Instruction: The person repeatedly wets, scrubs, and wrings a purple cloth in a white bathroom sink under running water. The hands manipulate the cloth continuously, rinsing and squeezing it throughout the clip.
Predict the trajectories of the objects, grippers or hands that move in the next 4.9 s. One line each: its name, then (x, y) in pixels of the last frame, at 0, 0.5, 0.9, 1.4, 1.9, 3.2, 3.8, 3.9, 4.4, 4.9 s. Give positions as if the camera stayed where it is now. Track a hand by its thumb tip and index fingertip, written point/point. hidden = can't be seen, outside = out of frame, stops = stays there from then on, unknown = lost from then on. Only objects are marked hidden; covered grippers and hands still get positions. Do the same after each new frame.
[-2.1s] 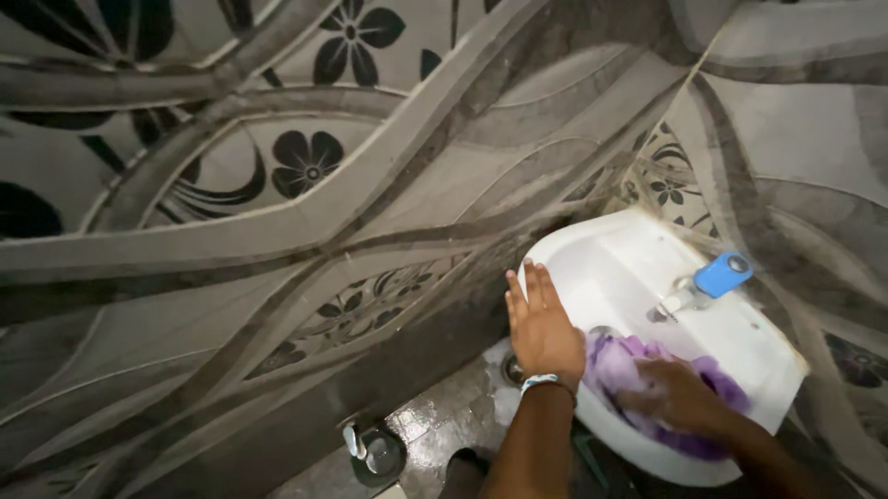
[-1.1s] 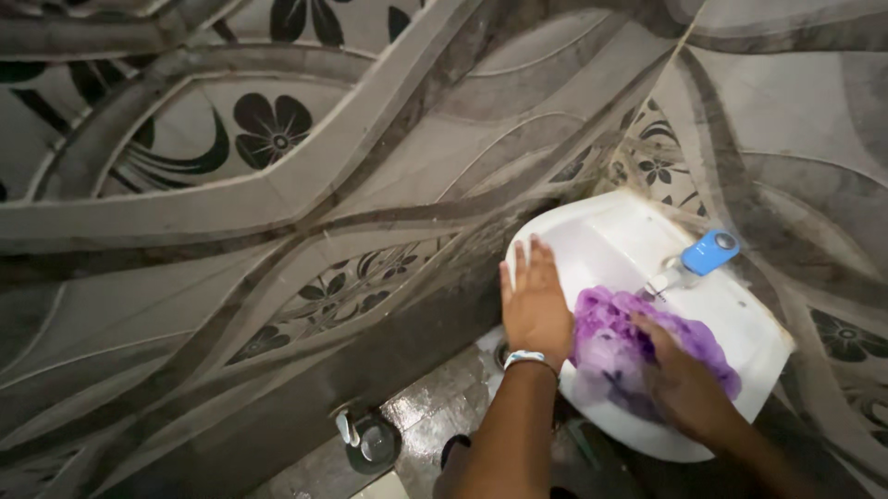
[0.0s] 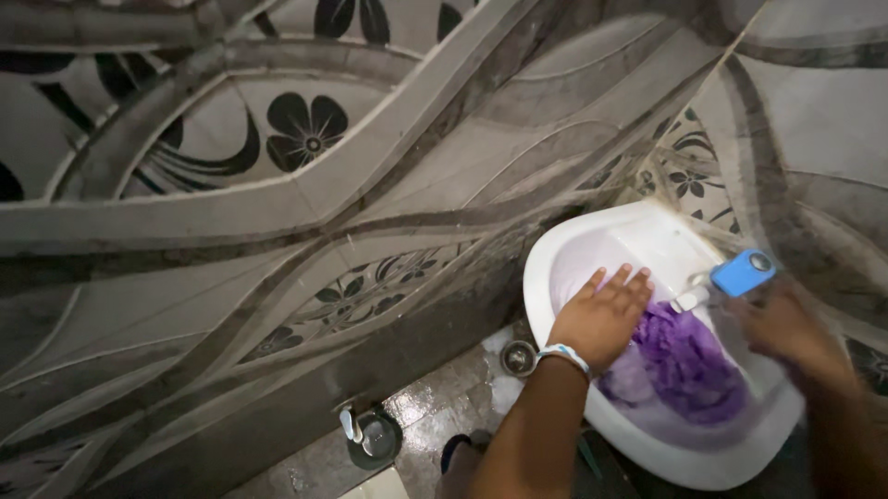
purple cloth: (674, 363) (674, 363) (674, 363) (674, 363) (674, 363) (674, 363) (661, 361) (644, 353) (622, 303) (654, 367)
left hand: (626, 316)/(647, 285) (638, 332)/(664, 304) (621, 329)/(626, 288) (630, 318)/(627, 282) (636, 296)/(660, 307) (603, 307)/(595, 269) (580, 284)/(569, 251) (578, 288)/(567, 253) (582, 287)/(568, 251) (574, 294)/(567, 258)
right hand: (722, 299)/(731, 302) (727, 287)/(739, 304) (613, 332)/(616, 294) (652, 315)/(646, 301) (656, 310)/(650, 299) (635, 315)/(656, 285) (615, 370)/(615, 326) (651, 358)/(685, 328) (596, 316)/(616, 275) (634, 409)/(626, 357)

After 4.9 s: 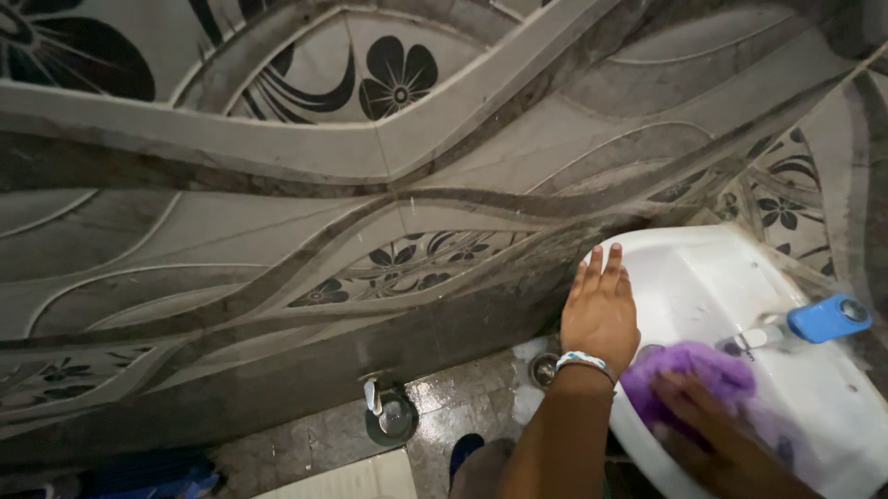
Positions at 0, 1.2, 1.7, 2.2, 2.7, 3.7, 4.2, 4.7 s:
purple cloth: (697, 391) (687, 323) (728, 405) (673, 356) (681, 394) (681, 384) (673, 366) (670, 397)
left hand: (619, 303)/(618, 266) (642, 295)/(615, 253) (613, 309)/(613, 254) (623, 325)/(611, 262) (615, 324)/(616, 258) (618, 316)/(623, 258) stops
right hand: (660, 435)/(661, 381) (636, 329)/(631, 283) (659, 435)/(638, 406) (620, 363)/(664, 326) (667, 455)/(663, 408) (644, 431)/(644, 366) (615, 394)/(660, 305) (644, 431)/(648, 353)

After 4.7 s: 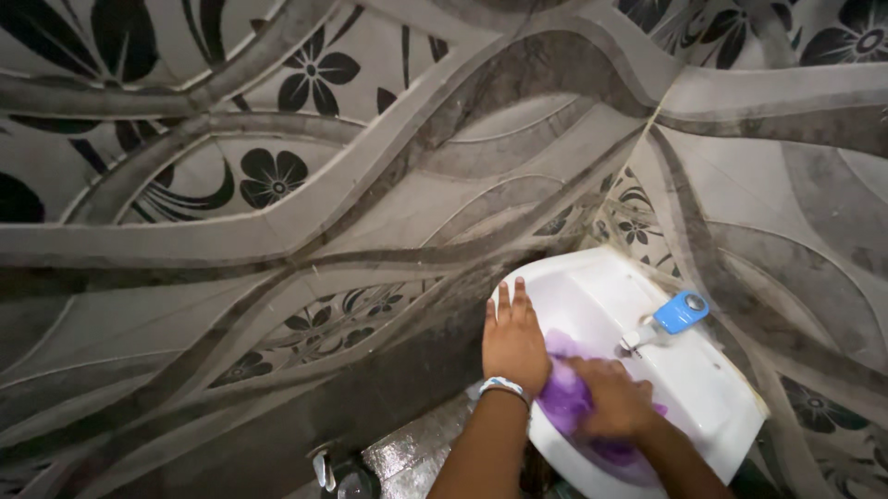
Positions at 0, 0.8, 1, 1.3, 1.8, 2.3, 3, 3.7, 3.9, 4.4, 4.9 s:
purple cloth: (586, 396) (593, 372) (606, 399) (618, 425) (602, 379) (605, 384) (593, 363) (621, 411) (612, 390) (614, 379) (615, 387)
left hand: (534, 331)/(520, 288) (560, 375)/(543, 334) (564, 370)/(546, 336) (565, 365)/(549, 352) (559, 369)/(543, 348) (559, 364)/(539, 353) (551, 354)/(541, 325) (545, 347)/(540, 321) (545, 349)/(541, 323) (546, 350)/(543, 326) (554, 347)/(545, 333)
right hand: (579, 435)/(568, 363) (550, 396)/(562, 336) (566, 417)/(558, 360) (593, 419)/(585, 387) (554, 382)/(562, 347) (554, 380)/(561, 339) (545, 351)/(560, 320) (597, 415)/(597, 368) (571, 383)/(575, 344) (558, 383)/(565, 337) (582, 387)/(576, 359)

